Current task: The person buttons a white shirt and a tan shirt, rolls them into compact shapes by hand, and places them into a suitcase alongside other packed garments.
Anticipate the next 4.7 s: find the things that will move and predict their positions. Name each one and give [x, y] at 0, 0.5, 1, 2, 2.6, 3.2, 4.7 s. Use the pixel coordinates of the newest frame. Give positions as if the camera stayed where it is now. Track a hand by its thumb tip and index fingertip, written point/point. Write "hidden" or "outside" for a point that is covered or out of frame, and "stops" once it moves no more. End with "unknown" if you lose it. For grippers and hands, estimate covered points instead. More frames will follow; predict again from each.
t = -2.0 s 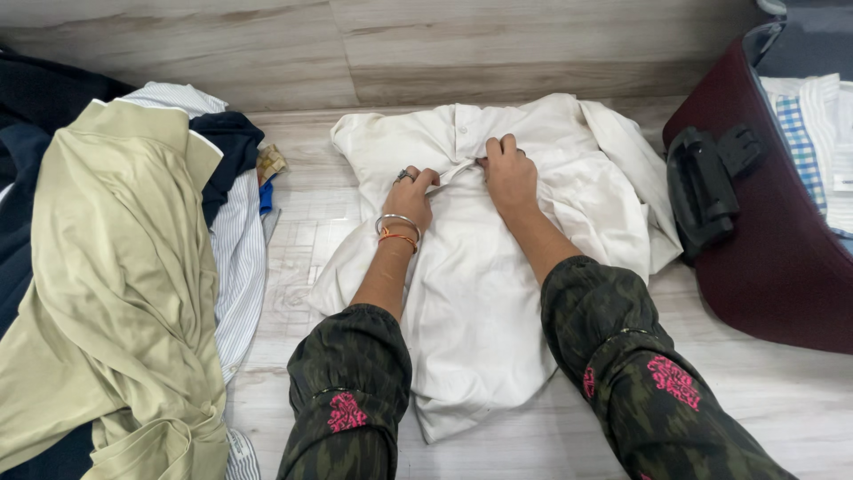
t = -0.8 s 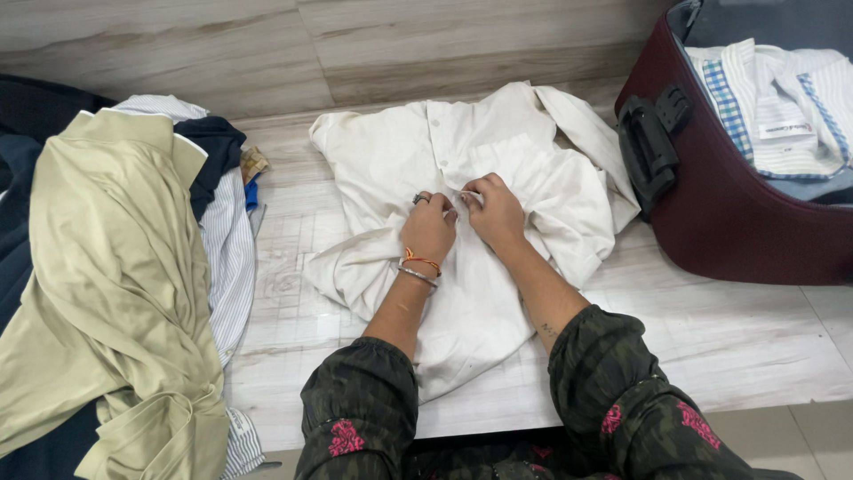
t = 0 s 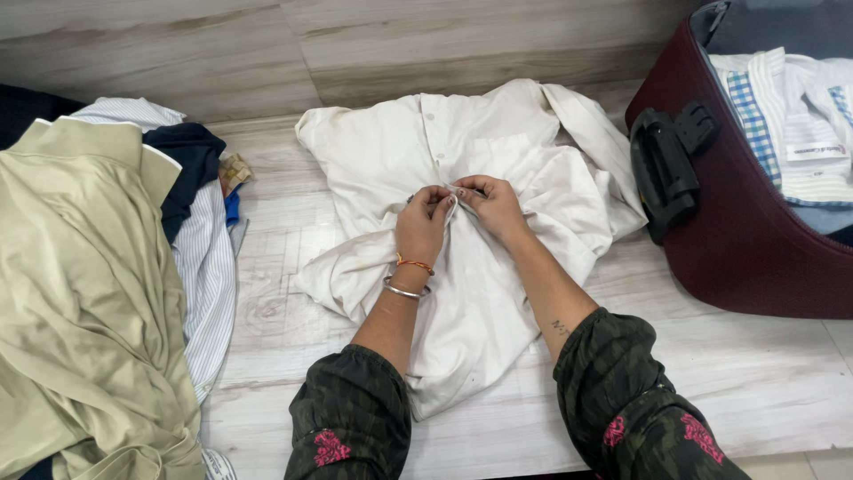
white button-up shirt: [462, 227] [462, 226] [461, 227] [462, 229] [462, 232] [467, 207] [468, 197]
left hand: [449, 198]/[444, 196] [445, 197]/[443, 193] [445, 199]/[438, 196] [445, 199]/[447, 190] [449, 199]/[450, 192] [371, 214]/[373, 202] [463, 221]/[459, 218]
right hand: [457, 189]/[452, 186] [463, 187]/[457, 185] [452, 204]/[452, 192] [464, 197]/[464, 191] [463, 198]/[458, 194] [473, 163]/[481, 156] [472, 202]/[480, 196]

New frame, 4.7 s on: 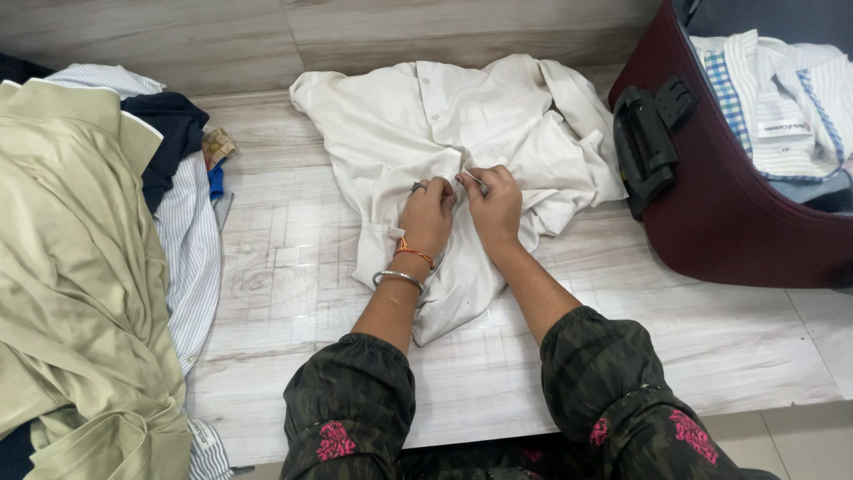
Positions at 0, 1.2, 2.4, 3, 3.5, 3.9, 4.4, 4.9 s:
left hand: [452, 198]/[447, 194] [438, 180]/[428, 176] [445, 181]/[434, 182] [439, 180]/[425, 180] [441, 178]/[433, 179] [441, 186]/[452, 163] [445, 184]/[446, 176] [440, 177]/[441, 181]
right hand: [461, 178]/[469, 173] [452, 190]/[454, 169] [460, 184]/[473, 162] [453, 188]/[456, 164] [451, 187]/[462, 161] [453, 185]/[475, 161] [464, 182]/[461, 176] [457, 188]/[459, 187]

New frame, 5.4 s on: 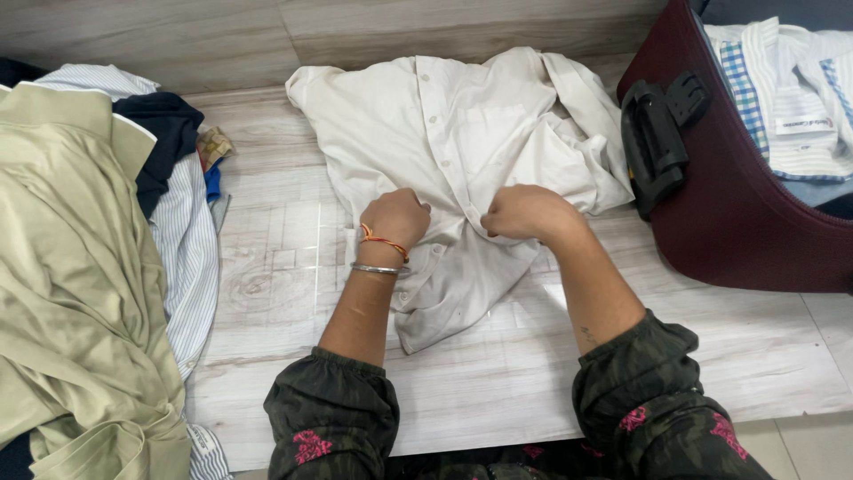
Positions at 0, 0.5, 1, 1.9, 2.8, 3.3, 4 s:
white button-up shirt: [456, 173] [456, 149] [461, 122] [456, 140] [460, 131] stops
left hand: [427, 206]/[414, 210] [450, 228]/[409, 179] [430, 167]/[411, 133] [427, 211]/[416, 205] [459, 202]/[461, 180] [460, 194]/[457, 173] [455, 192]/[447, 177]
right hand: [485, 217]/[499, 229] [486, 202]/[499, 180] [487, 140]/[511, 126] [483, 192]/[495, 194] [465, 172]/[476, 173] [457, 177]/[469, 172] [468, 184]/[463, 172]

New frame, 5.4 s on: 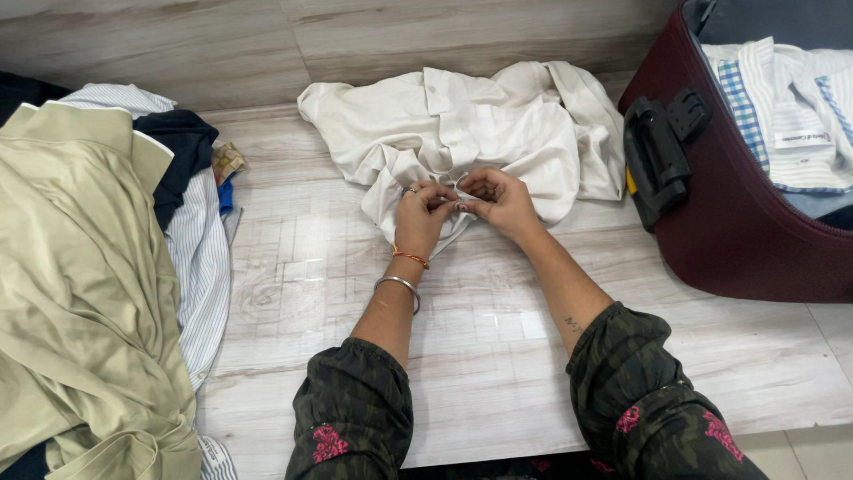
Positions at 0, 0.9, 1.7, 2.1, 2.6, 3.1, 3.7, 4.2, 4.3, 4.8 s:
white button-up shirt: [462, 143] [461, 141] [462, 140] [462, 142] [457, 145] [443, 145] [430, 204] [439, 208] [440, 194] [451, 155]
left hand: [455, 204]/[454, 196] [447, 193]/[445, 189] [455, 195]/[461, 184] [459, 199]/[466, 188] [435, 196]/[414, 185] [341, 199]/[342, 170] [283, 248]/[280, 244] [386, 245]/[378, 235] [412, 251]/[385, 213] [405, 202]/[395, 181]
right hand: [463, 204]/[463, 182] [458, 196]/[468, 174] [469, 191]/[464, 183] [495, 175]/[488, 166] [482, 173]/[482, 168] [513, 162]/[522, 143] [588, 219]/[594, 202] [468, 247]/[468, 192] [460, 233]/[469, 173] [476, 178]/[491, 137]

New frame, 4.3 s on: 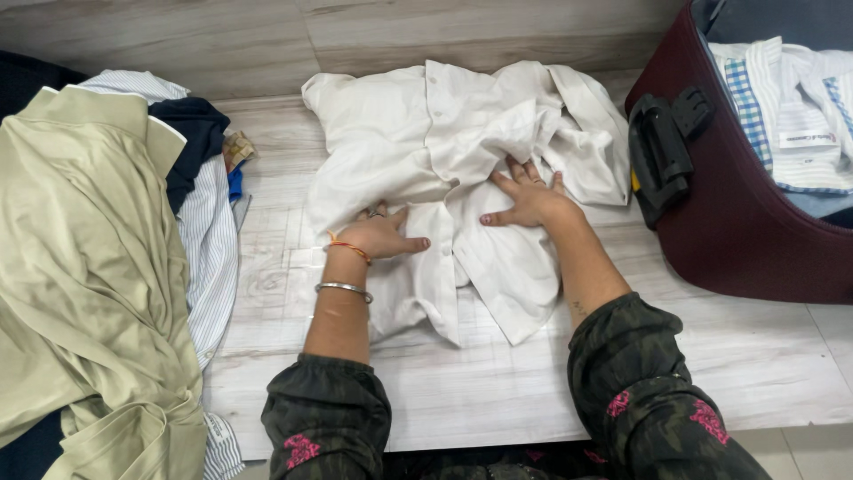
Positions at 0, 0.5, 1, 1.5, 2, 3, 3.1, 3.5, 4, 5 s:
white button-up shirt: [460, 189] [472, 150] stops
left hand: [430, 245]/[404, 207] [424, 197]/[415, 175] [417, 197]/[440, 174] [450, 187]/[437, 190] [462, 210]/[459, 199] [474, 200]/[469, 189] [472, 196]/[467, 187] [469, 193]/[465, 188] [466, 192]/[461, 185] [466, 192]/[463, 179]
right hand: [479, 228]/[489, 169] [496, 174]/[512, 133] [481, 189]/[487, 182] [468, 204]/[482, 195] [482, 197]/[489, 194] [482, 189]/[477, 182] [480, 189]/[476, 182] [477, 191]/[473, 181] stops

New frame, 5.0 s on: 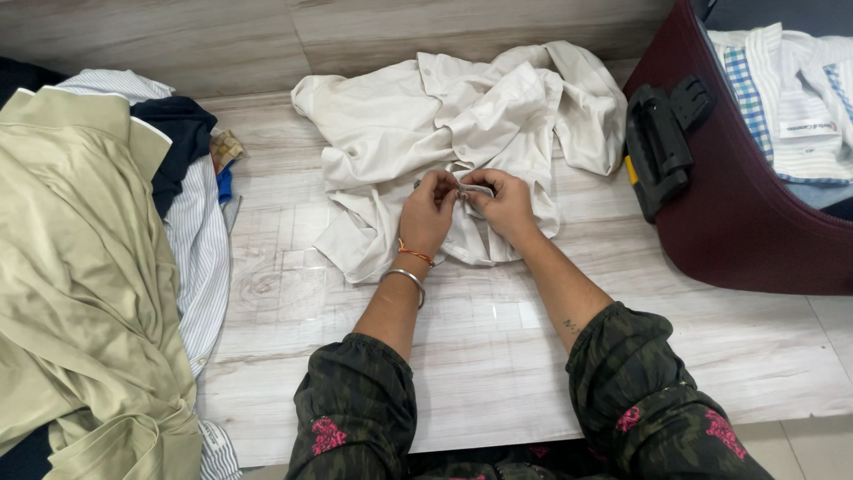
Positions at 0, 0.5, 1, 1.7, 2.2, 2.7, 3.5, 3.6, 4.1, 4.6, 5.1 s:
white button-up shirt: [457, 152] [453, 158] [453, 158] [452, 159] [456, 161] [449, 172] [439, 178] [436, 178] [441, 178] [436, 178] [434, 184]
left hand: [454, 192]/[451, 179] [456, 195]/[451, 186] [457, 197]/[455, 186] [453, 191]/[455, 204] [467, 209]/[429, 157] [464, 205]/[460, 191] [399, 181]/[405, 173] [397, 181]/[404, 173] [412, 175]/[408, 163] [447, 188]/[432, 177] [432, 185]/[430, 178]
right hand: [467, 195]/[464, 183] [473, 197]/[468, 189] [470, 198]/[462, 187] [454, 197]/[458, 190] [538, 155]/[559, 126] [583, 129]/[574, 121] [470, 201]/[496, 200] [460, 214]/[501, 221] [499, 180]/[524, 154] [465, 214]/[458, 182] [447, 213]/[453, 196]

